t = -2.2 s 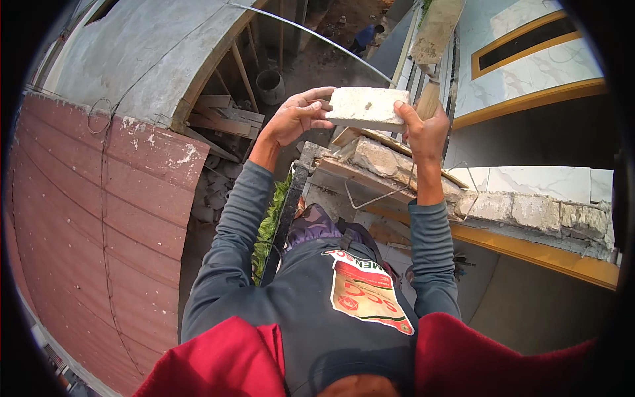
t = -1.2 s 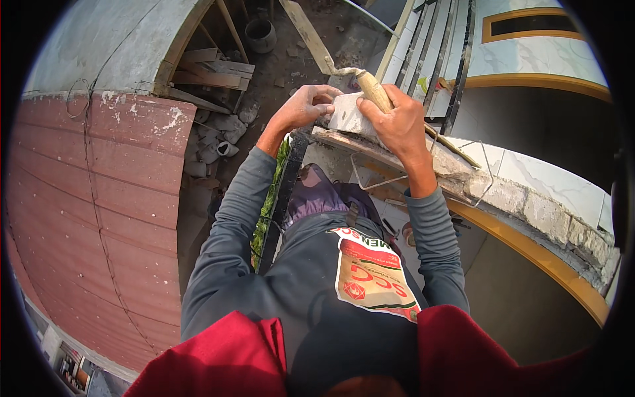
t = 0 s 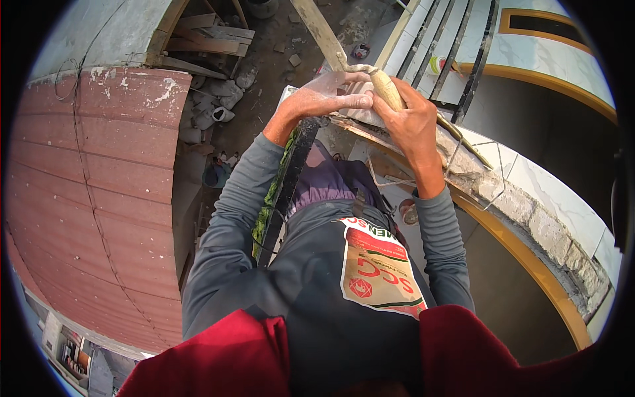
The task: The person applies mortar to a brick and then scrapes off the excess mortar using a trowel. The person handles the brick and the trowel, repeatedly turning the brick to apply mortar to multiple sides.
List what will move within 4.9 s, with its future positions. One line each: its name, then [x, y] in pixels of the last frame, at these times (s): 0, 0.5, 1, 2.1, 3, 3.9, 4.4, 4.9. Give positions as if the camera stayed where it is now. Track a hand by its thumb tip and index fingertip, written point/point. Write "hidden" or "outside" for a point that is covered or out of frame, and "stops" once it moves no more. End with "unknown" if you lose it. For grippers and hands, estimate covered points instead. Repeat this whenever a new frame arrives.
white brick: [361, 102] [374, 106] [372, 108] [354, 115] [358, 106] [370, 104] [361, 105] [356, 107]
wooden-handled square trowel: [342, 66] [429, 65] [519, 133] [488, 152] [481, 145] [476, 124] [466, 132] [464, 129]
left hand: [368, 98]/[361, 78] [372, 119]/[367, 86] [370, 125]/[364, 88] [353, 125]/[353, 92] [356, 113]/[356, 88] [364, 113]/[361, 87] [356, 111]/[357, 87] [351, 113]/[354, 88]
right hand: [371, 95]/[384, 82] [424, 103]/[441, 90] [492, 154]/[492, 145] [466, 183]/[454, 172] [466, 176]/[453, 158] [470, 173]/[448, 156] [463, 171]/[446, 156] [462, 171]/[444, 166]

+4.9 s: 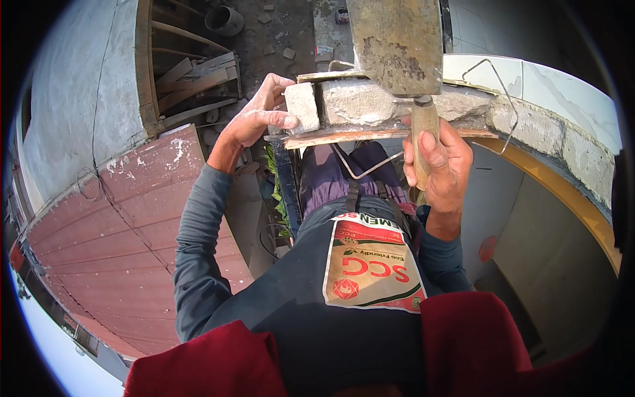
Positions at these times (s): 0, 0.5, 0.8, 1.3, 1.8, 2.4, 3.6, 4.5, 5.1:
white brick: [302, 107] [255, 102] [231, 127] [234, 142] [236, 147] [237, 150] [242, 151] [240, 126] [310, 88]
wooden-handled square trowel: [409, 74] [357, 60] [319, 88] [304, 86] [297, 116] [304, 107] [302, 94] [303, 82] [428, 50]
left hand: [292, 121]/[295, 86] [236, 126]/[254, 84] [208, 155]/[225, 114] [215, 164]/[227, 129] [219, 169]/[230, 135] [221, 172]/[230, 139] [226, 173]/[234, 140] [221, 149]/[232, 108] [296, 98]/[300, 74]
right hand: [425, 133]/[408, 131] [393, 150]/[405, 110] [368, 161]/[364, 122] [350, 155]/[341, 118] [358, 158]/[325, 126] [366, 155]/[333, 119] [354, 146]/[336, 107] [362, 147]/[346, 103] [442, 159]/[457, 111]

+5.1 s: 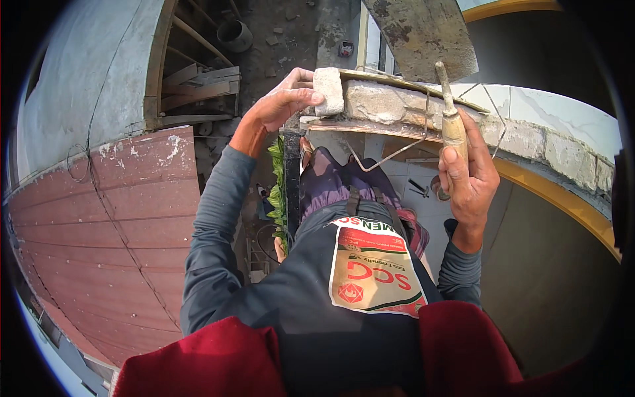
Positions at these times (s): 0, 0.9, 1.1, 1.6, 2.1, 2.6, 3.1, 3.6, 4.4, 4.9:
white brick: [328, 91] [314, 93] [316, 91] [314, 89] [317, 90] [337, 97] [336, 97] [328, 101] [320, 95] [308, 92]
wooden-handled square trowel: [438, 62] [443, 73] [469, 76] [464, 58] [456, 67] [431, 32] [335, 25] [318, 34] [438, 35] [476, 76]
left hand: [318, 95]/[320, 79] [309, 98]/[310, 78] [309, 97]/[309, 79] [313, 92]/[309, 77] [314, 92]/[311, 79] [334, 102]/[328, 84] [334, 105]/[328, 81] [318, 74]/[326, 81] [317, 91]/[314, 84] [305, 85]/[306, 81]
right hand: [446, 148]/[457, 113] [447, 156]/[452, 125] [461, 150]/[462, 124] [435, 119]/[440, 114] [439, 140]/[438, 133] [434, 121]/[435, 110] [339, 96]/[363, 83] [327, 99]/[350, 83] [408, 111]/[422, 102] [439, 134]/[443, 134]

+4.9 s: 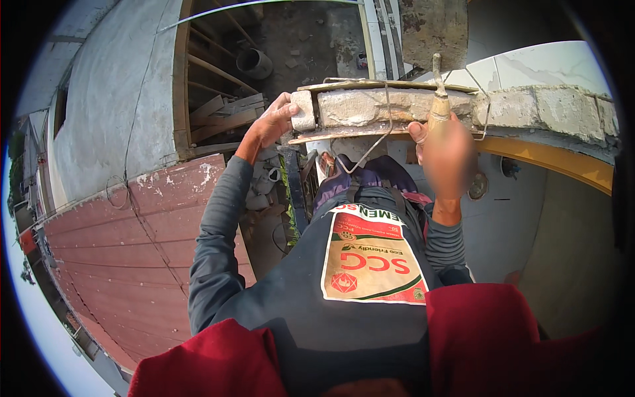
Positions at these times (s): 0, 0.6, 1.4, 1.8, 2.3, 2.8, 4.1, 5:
white brick: [303, 110] [301, 104] [302, 98] [305, 102] [312, 104] [335, 108] [306, 117] [310, 117]
wooden-handled square trowel: [437, 55] [375, 24] [375, 20] [382, 21] [386, 25] [417, 29] [391, 42] [392, 39]
left hand: [296, 104]/[301, 100] [292, 97]/[303, 87] [293, 91]/[309, 86] [296, 97]/[311, 89] [305, 100]/[317, 91] [330, 108]/[328, 88] [297, 116]/[314, 97] [302, 118]/[321, 99]
right hand: [411, 122]/[423, 122] [394, 81]/[401, 65] [381, 72]/[389, 58] [386, 75]/[395, 61] [395, 78]/[401, 66] [408, 83]/[417, 74] [395, 87]/[403, 75] [399, 91]/[403, 76]

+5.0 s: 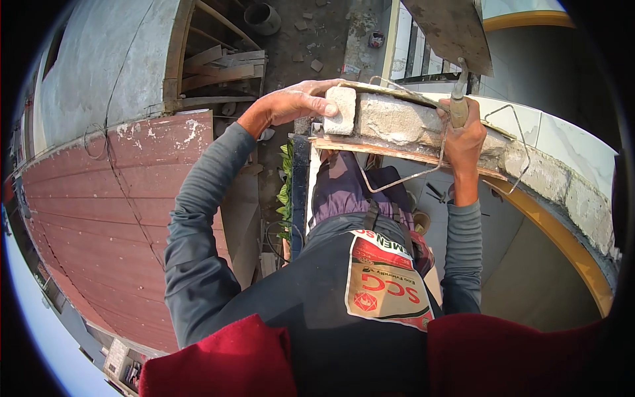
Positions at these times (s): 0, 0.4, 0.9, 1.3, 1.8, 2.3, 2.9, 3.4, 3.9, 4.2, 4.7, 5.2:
white brick: [339, 110] [337, 104] [346, 103] [353, 105] [332, 111] [332, 109] [339, 108] [314, 101] [263, 147] [381, 248] [387, 230] [360, 193]
wooden-handled square trowel: [458, 56] [452, 50] [465, 51] [473, 54] [457, 59] [455, 58] [461, 56] [444, 51] [510, 78] [478, 229] [418, 220] [411, 208]
left hand: [336, 114]/[353, 88] [331, 104]/[339, 77] [338, 105]/[350, 83] [346, 110]/[347, 83] [325, 115]/[340, 86] [329, 108]/[341, 83] [332, 109]/[347, 84] [299, 103]/[322, 71] [177, 165]/[256, 95] [328, 259]/[391, 219] [384, 223]/[375, 214] [360, 184]/[357, 186]
right hand: [444, 111]/[455, 99] [443, 106]/[453, 95] [444, 104]/[458, 95] [450, 105]/[461, 97] [443, 110]/[456, 97] [443, 112]/[454, 98] [448, 109]/[457, 96] [441, 106]/[453, 94] [467, 136]/[485, 129] [415, 275]/[439, 250] [391, 246]/[401, 238] [390, 224]/[392, 224]

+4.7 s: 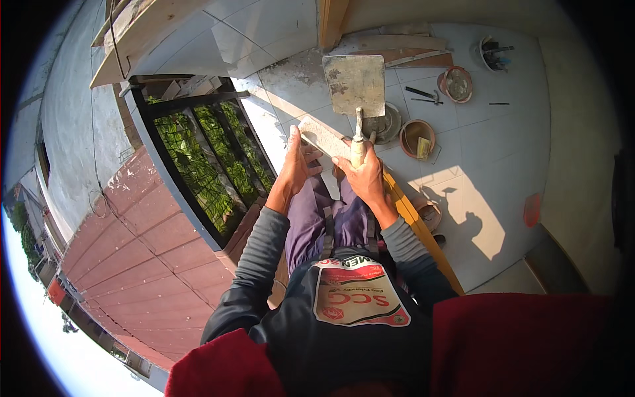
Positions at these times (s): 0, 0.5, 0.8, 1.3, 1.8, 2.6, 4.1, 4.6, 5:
white brick: [324, 140] [301, 123] [306, 110] [312, 96] [317, 96] [318, 97] [317, 100] [318, 95] [318, 92]
wooden-handled square trowel: [357, 104] [369, 108] [358, 115] [337, 90] [330, 88] [330, 89] [339, 95] [342, 93] [347, 91]
left hand: [301, 128]/[307, 130] [289, 112]/[296, 118] [294, 100]/[302, 105] [311, 93]/[301, 89] [316, 94]/[302, 87] [314, 105]/[305, 83] [305, 99]/[309, 89] [309, 102]/[308, 96] [311, 102]/[309, 99]
right hand: [336, 156]/[350, 141] [349, 139]/[357, 141] [344, 140]/[352, 141] [339, 113]/[346, 114] [332, 109]/[338, 109] [333, 111]/[340, 110] [336, 118]/[343, 118] [338, 115]/[343, 117] [340, 113]/[344, 117]

